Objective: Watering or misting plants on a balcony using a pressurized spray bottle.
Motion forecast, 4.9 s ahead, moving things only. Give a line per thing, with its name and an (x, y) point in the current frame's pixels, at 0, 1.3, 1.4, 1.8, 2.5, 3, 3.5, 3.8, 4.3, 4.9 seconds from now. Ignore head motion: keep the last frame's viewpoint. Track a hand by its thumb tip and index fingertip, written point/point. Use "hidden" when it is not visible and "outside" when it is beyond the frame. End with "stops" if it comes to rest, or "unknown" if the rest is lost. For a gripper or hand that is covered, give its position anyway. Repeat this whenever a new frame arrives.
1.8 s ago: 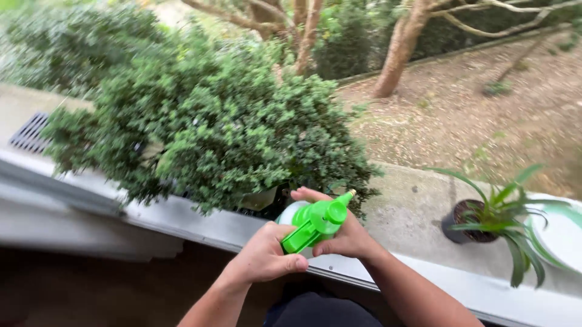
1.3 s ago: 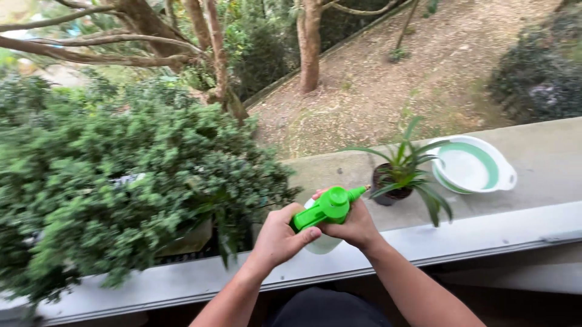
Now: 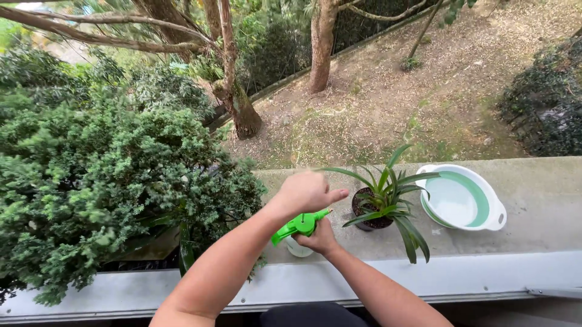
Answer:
left hand: (346, 195)/(317, 201) (348, 196)/(323, 193) (349, 191)/(323, 192) (339, 207)/(319, 202) (348, 193)/(322, 194) (341, 211)/(322, 205) (338, 211)/(317, 208) (346, 205)/(318, 203) (347, 196)/(319, 194) (297, 226)/(290, 222)
right hand: (295, 234)/(295, 221) (297, 233)/(298, 211) (296, 233)/(297, 211) (294, 230)/(297, 209) (295, 234)/(295, 211) (296, 234)/(299, 212) (295, 234)/(296, 211) (295, 236)/(297, 207) stops

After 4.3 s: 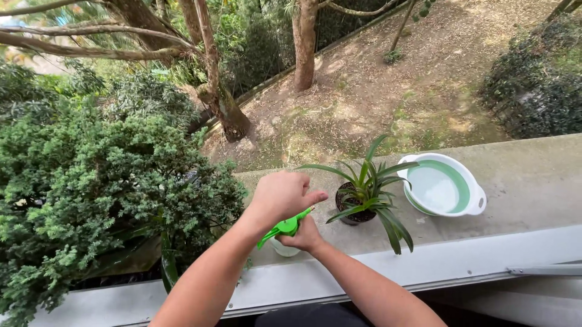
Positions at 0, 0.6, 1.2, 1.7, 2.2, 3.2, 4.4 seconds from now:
white pump spray bottle with green top: (287, 233) (289, 227) outside outside outside outside outside
left hand: (326, 198)/(300, 197) (278, 231)/(272, 226) outside outside outside outside outside
right hand: (279, 238)/(281, 211) (283, 239)/(283, 213) outside outside outside outside outside

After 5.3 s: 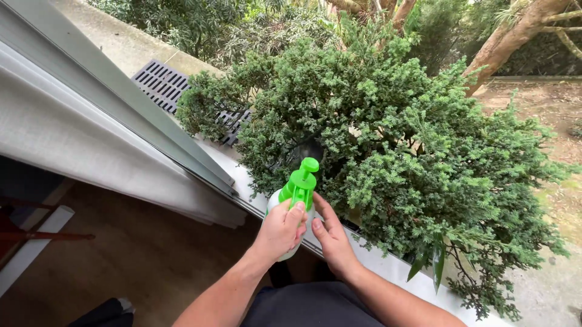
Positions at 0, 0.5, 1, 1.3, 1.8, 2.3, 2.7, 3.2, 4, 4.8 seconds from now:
white pump spray bottle with green top: (291, 203) (300, 197) (281, 197) (259, 204) (266, 240) (284, 234) (307, 244) (329, 230) (364, 282) (419, 281)
left hand: (302, 204)/(304, 219) (304, 210)/(306, 224) (287, 200)/(292, 215) (261, 200)/(268, 214) (269, 240)/(277, 253) (292, 239)/(299, 251) (313, 252)/(317, 266) (331, 224)/(335, 241) (394, 295)/(391, 298) (483, 312)/(464, 308)
right hand: (313, 220)/(314, 195) (315, 229)/(322, 194) (306, 228)/(306, 189) (287, 234)/(282, 195) (285, 267)/(282, 223) (306, 264)/(302, 219) (322, 283)/(326, 236) (344, 281)/(351, 223) (404, 289)/(383, 260) (472, 287)/(448, 263)

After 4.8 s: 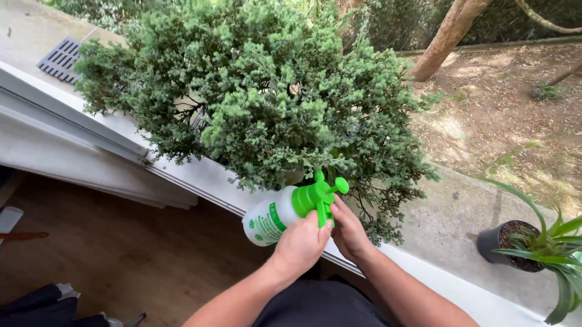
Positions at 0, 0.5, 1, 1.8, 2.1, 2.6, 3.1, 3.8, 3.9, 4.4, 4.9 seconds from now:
white pump spray bottle with green top: (285, 208) (292, 207) (309, 194) (315, 195) (317, 205) (317, 196) (320, 193) (316, 220) (322, 219) (331, 215) (344, 220)
left hand: (330, 223)/(320, 225) (338, 219)/(326, 218) (356, 201)/(342, 205) (362, 193)/(351, 197) (359, 201)/(350, 206) (360, 197)/(349, 202) (359, 199)/(350, 203) (355, 219)/(350, 224) (358, 221)/(354, 224) (363, 218)/(356, 222) (358, 245)/(357, 231)
right hand: (333, 207)/(322, 191) (339, 202)/(322, 187) (352, 186)/(335, 172) (357, 180)/(336, 173) (360, 196)/(336, 177) (356, 195)/(336, 172) (359, 198)/(340, 170) (349, 217)/(335, 195) (352, 219)/(341, 196) (367, 220)/(345, 194) (366, 220)/(350, 195)

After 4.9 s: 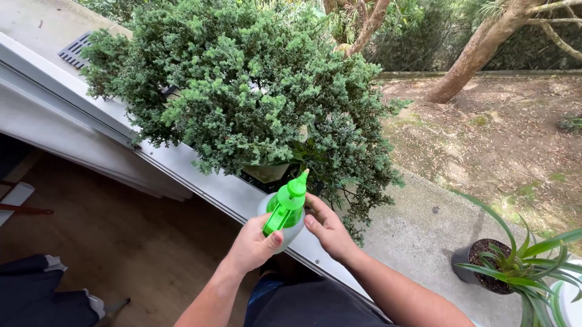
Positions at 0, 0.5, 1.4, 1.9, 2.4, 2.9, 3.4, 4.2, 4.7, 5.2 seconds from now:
white pump spray bottle with green top: (282, 214) (274, 209) (123, 169) (98, 104) (130, 111) (128, 118) (133, 113) (127, 114) (149, 119) (124, 103)
left hand: (278, 235)/(291, 226) (272, 230)/(270, 220) (113, 158)/(105, 131) (97, 82)/(100, 63) (120, 101)/(124, 87) (122, 103)/(129, 92) (120, 116)/(127, 103) (130, 122)/(143, 110) (148, 143)/(151, 139) (121, 103)/(131, 95)
right hand: (306, 218)/(299, 194) (285, 208)/(283, 188) (151, 173)/(159, 144) (116, 126)/(145, 92) (139, 138)/(170, 115) (144, 131)/(165, 113) (144, 137)/(166, 125) (157, 146)/(167, 142) (187, 163)/(188, 157) (151, 135)/(167, 122)

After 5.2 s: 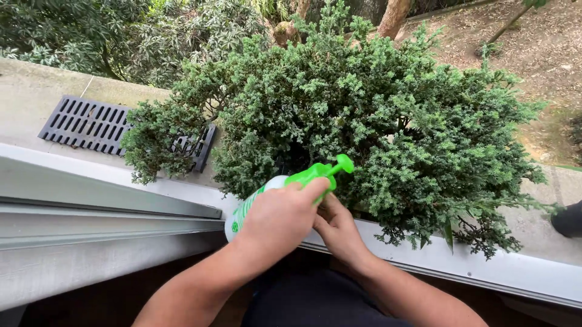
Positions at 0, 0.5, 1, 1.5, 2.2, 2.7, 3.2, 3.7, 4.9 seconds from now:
white pump spray bottle with green top: (276, 193) (294, 221) (312, 224) (313, 216) (329, 221) (340, 222) (353, 220) (328, 223) (321, 231)
left hand: (315, 201)/(320, 186) (276, 197)/(272, 183) (279, 190)/(276, 180) (277, 186)/(273, 173) (287, 200)/(283, 183) (306, 211)/(300, 189) (319, 207)/(311, 184) (295, 218)/(284, 193) (302, 228)/(285, 200)
right hand: (307, 215)/(308, 191) (297, 255)/(313, 193) (318, 259)/(333, 189) (314, 262)/(341, 200) (361, 265)/(380, 237) (375, 265)/(388, 234) (387, 260)/(399, 231) (368, 258)/(369, 224) (359, 260)/(342, 232)

